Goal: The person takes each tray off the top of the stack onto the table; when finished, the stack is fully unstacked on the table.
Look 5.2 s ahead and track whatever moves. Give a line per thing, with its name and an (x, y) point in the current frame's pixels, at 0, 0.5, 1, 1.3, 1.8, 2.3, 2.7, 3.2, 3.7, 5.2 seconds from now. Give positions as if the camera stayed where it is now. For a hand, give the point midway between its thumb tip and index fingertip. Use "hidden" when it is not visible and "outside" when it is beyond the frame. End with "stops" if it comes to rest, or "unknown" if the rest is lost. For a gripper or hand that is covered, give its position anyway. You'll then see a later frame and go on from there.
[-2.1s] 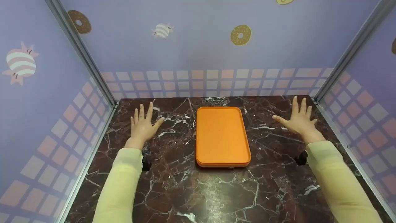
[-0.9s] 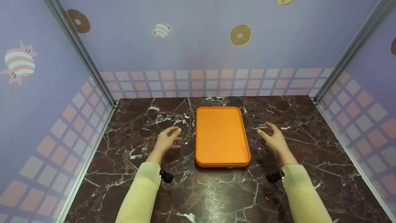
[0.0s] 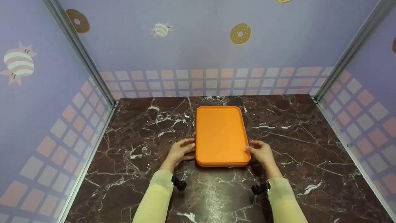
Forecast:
light orange tray: (222, 134) (221, 134) (222, 134) (223, 133) (226, 133) (228, 133) (230, 133) (231, 132) (239, 131) (271, 130)
right hand: (245, 142) (244, 145) (245, 145) (248, 143) (250, 142) (253, 143) (254, 143) (258, 142) (265, 142) (298, 144)

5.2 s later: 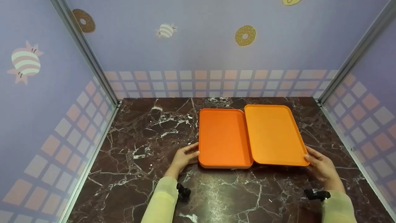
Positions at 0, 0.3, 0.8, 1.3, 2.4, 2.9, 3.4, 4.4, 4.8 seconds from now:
right hand: (301, 148) (304, 148) (300, 148) (298, 150) (298, 152) (298, 152) (298, 150) (274, 143) (262, 143)

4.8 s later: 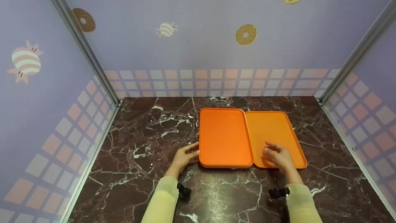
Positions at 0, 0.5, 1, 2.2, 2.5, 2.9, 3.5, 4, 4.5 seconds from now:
red-orange tray: (225, 136) (225, 136) (225, 136) (229, 138) (230, 138) (232, 140) (243, 136) (255, 135) (269, 134)
right hand: (263, 143) (250, 145) (248, 147) (256, 147) (258, 148) (262, 148) (271, 148) (284, 149) (296, 149)

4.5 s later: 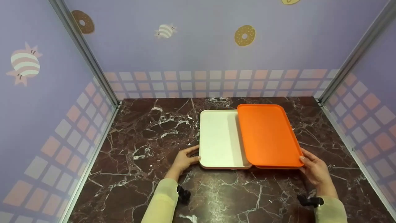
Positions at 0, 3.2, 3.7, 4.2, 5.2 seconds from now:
red-orange tray: (268, 134) hidden (322, 137) stops

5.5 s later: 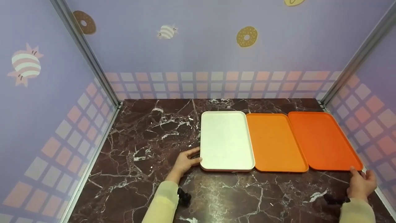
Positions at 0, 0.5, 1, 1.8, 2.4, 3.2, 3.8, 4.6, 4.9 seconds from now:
white tray: (226, 139) (226, 139) (226, 139) (226, 140) (223, 140) (220, 142) (219, 142) (217, 145) (214, 144)
left hand: (200, 151) (200, 150) (200, 150) (200, 150) (195, 147) (191, 149) (190, 150) (187, 152) (185, 153)
right hand: (358, 165) (344, 150) (297, 137) (261, 139) (252, 141) (248, 142) (247, 143) unknown

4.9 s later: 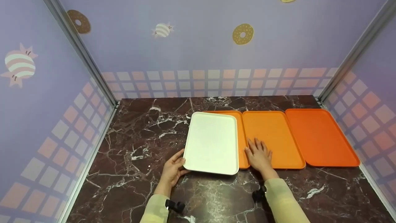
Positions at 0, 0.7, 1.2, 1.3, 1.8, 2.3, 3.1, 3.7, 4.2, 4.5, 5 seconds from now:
white tray: (212, 142) (199, 140) (184, 137) (181, 137) (171, 138) stops
left hand: (183, 151) (170, 152) (156, 151) (153, 151) (143, 151) (143, 150) (143, 153) (141, 152) (140, 151) (139, 149) (150, 146)

